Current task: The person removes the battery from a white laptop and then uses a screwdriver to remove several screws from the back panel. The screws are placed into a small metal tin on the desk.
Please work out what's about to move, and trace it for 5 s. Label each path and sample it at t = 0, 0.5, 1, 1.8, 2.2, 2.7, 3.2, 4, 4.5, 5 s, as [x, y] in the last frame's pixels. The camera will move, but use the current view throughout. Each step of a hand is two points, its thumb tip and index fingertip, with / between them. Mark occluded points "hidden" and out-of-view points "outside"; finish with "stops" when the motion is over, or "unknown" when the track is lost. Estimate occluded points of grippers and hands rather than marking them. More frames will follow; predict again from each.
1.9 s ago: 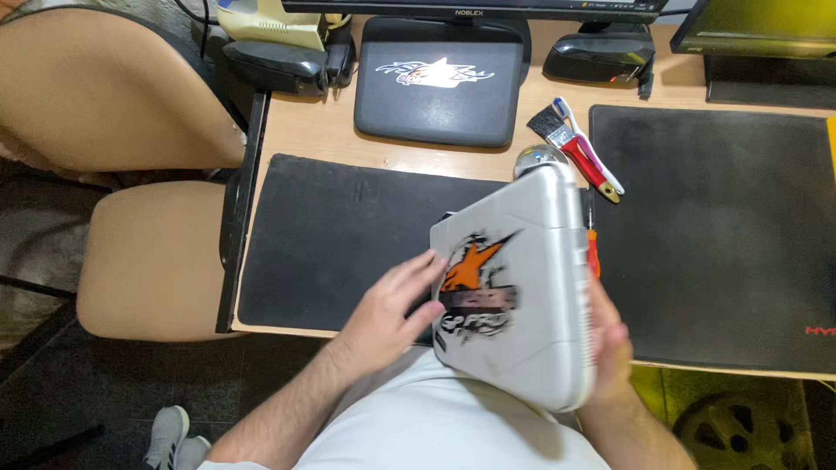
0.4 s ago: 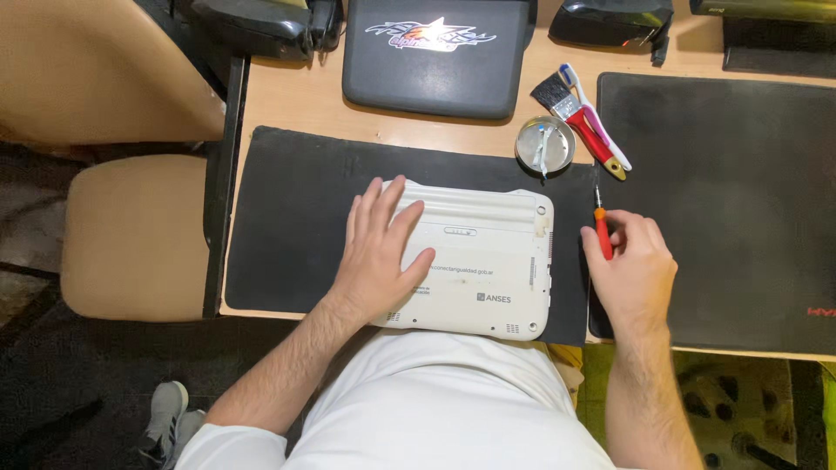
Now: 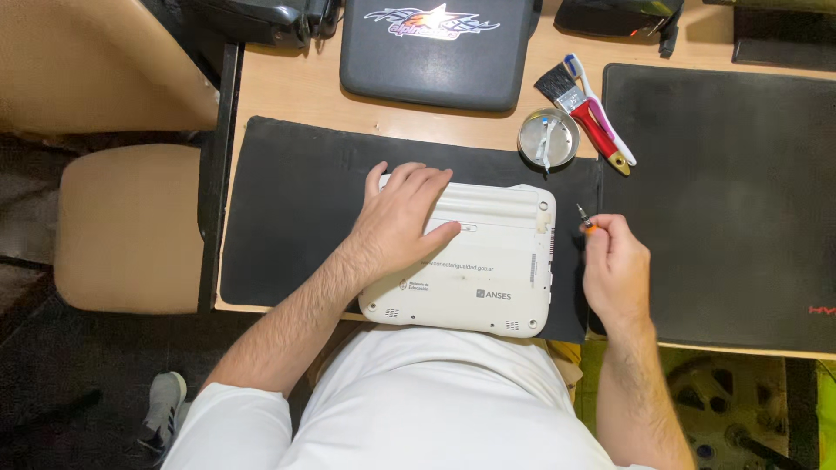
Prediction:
white laptop battery: [470, 202] [465, 209] [466, 210] [465, 211] [465, 210] [464, 208] [461, 201] [249, 97] [271, 85] [268, 84]
orange-handled screwdriver: [590, 228] [555, 233] [551, 236] [497, 267] [487, 279] [483, 272] [497, 276] [503, 274] [509, 274] [516, 97]
left hand: [457, 226]/[448, 175] [459, 231]/[443, 190] [470, 232]/[449, 191] [468, 231]/[459, 190] [469, 231]/[459, 192] [468, 230]/[459, 190] [465, 205]/[452, 189] [272, 120]/[259, 77] [288, 106]/[290, 66] [375, 103]/[345, 54]
right hand: [597, 231]/[585, 225] [559, 235]/[552, 242] [553, 239]/[548, 243] [498, 261]/[481, 262] [477, 261]/[465, 259] [474, 267]/[457, 261] [485, 265]/[472, 268] [494, 264]/[475, 269] [485, 263]/[479, 246] [499, 122]/[529, 105]

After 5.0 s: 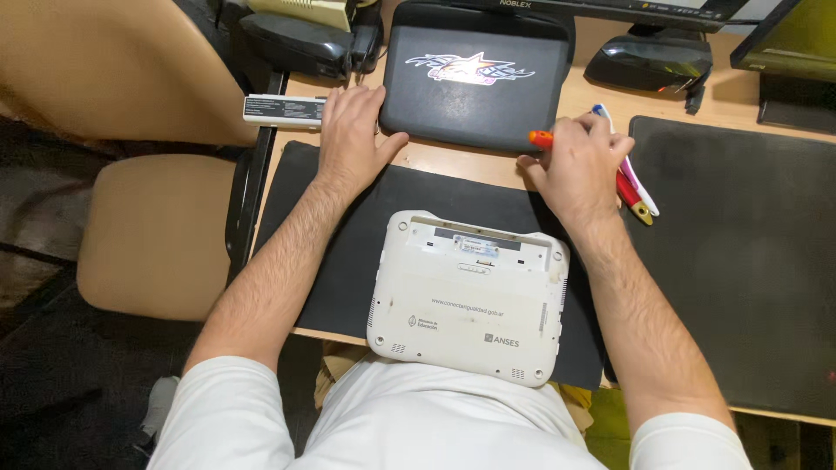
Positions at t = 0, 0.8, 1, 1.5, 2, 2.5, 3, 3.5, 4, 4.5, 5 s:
white laptop battery: [308, 112] [313, 113] [312, 113] [334, 104] [341, 104] stops
orange-handled screwdriver: [543, 140] [573, 151] [558, 178] [527, 239] [525, 241] [582, 261] [612, 280] [546, 202] [543, 233] [531, 242] [538, 238]
black laptop with star sticker: [473, 85] [499, 92] stops
left hand: [407, 135]/[383, 90] [372, 142]/[349, 103] [345, 133]/[328, 108] [365, 123]/[349, 98] [369, 121]/[354, 98] [395, 223]/[393, 202] [406, 264]/[392, 220] [429, 224]/[441, 216] stops
right hand: [526, 162]/[556, 148] [550, 165]/[582, 152] [539, 176]/[563, 166] [504, 229]/[528, 238] [503, 231]/[525, 240] [554, 244]/[580, 261] [596, 265]/[589, 283] [521, 207]/[543, 178] [527, 230]/[536, 219] [519, 250]/[519, 228] [551, 229]/[539, 230]

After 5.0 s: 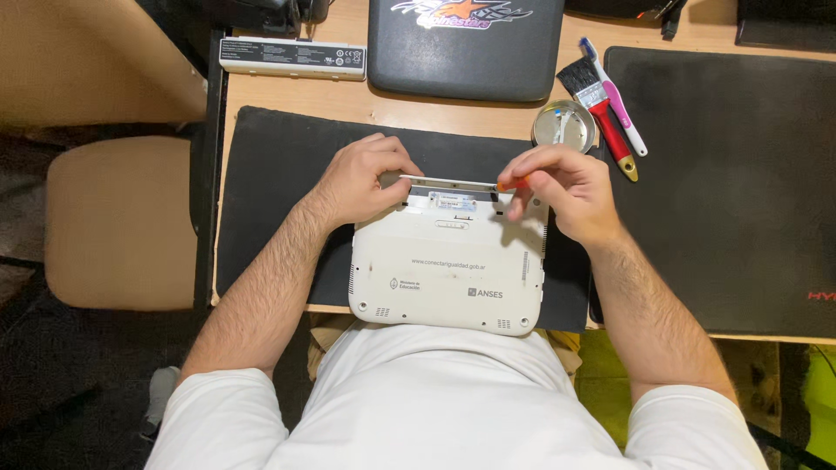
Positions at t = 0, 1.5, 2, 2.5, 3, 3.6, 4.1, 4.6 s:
orange-handled screwdriver: [516, 184] [510, 198] [510, 185] [520, 183] [548, 154] [630, 97] [627, 103] [598, 145]
right hand: [529, 173]/[517, 176] [489, 216]/[502, 186] [513, 180]/[496, 182] [501, 203]/[508, 157] [583, 144]/[551, 131] [593, 116]/[600, 110] [591, 113]/[595, 110] [562, 155]/[589, 145]

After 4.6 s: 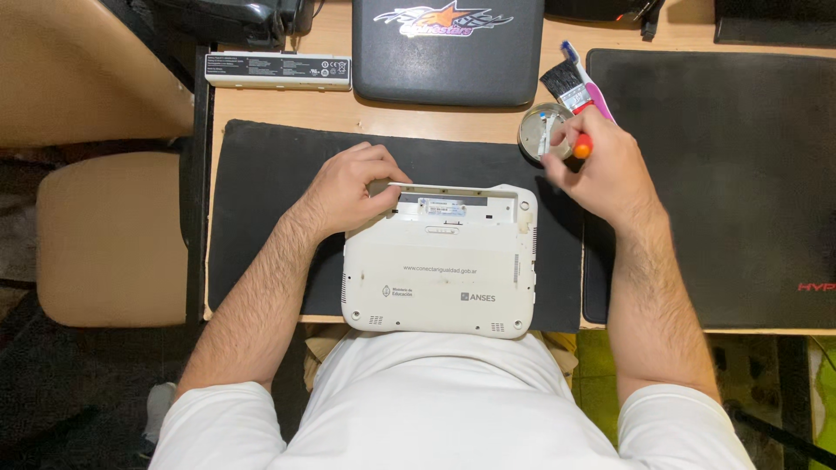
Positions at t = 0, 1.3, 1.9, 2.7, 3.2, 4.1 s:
orange-handled screwdriver: [581, 148] [678, 129] [584, 153] [597, 136] [602, 133] [469, 162]
right hand: [547, 158]/[572, 147] [622, 116]/[652, 121] [560, 148]/[577, 146] [574, 129]/[595, 135] [593, 118]/[606, 128] [443, 171]/[463, 138]

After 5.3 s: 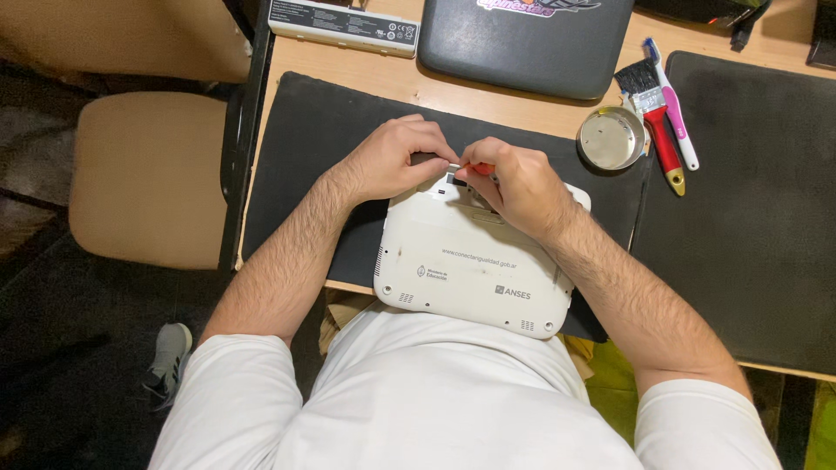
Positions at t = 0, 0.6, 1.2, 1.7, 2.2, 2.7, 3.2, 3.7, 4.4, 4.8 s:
orange-handled screwdriver: [479, 168] [486, 159] [492, 177] [489, 170] [489, 168] [494, 167] [499, 162] [475, 173] [692, 115] [683, 108]
right hand: [463, 172]/[476, 159] [490, 157]/[477, 153] [479, 193]/[493, 168] [486, 176]/[477, 167] [500, 162]/[471, 157] [496, 166]/[484, 161] [485, 175]/[483, 152] [472, 176]/[458, 172] [645, 128]/[649, 116] [654, 114]/[656, 121]

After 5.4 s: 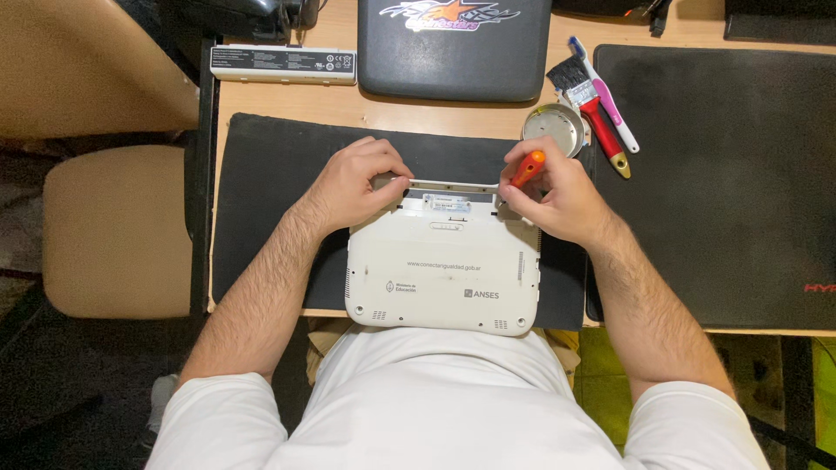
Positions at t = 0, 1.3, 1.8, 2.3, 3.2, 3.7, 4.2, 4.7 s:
orange-handled screwdriver: [526, 170] [533, 193] [539, 196] [535, 189] [544, 183] [547, 181] [537, 177] [547, 174]
left hand: [409, 179]/[409, 180] [388, 177]/[392, 174] [387, 177]/[391, 174] [387, 176]/[390, 173] [396, 170]/[394, 172] stops
right hand: [505, 191]/[508, 156] [534, 186]/[525, 183] [548, 195]/[541, 188] [548, 177]/[535, 176] [561, 161]/[532, 165] [543, 185]/[542, 167] [550, 164]/[521, 158] [523, 185]/[525, 163]

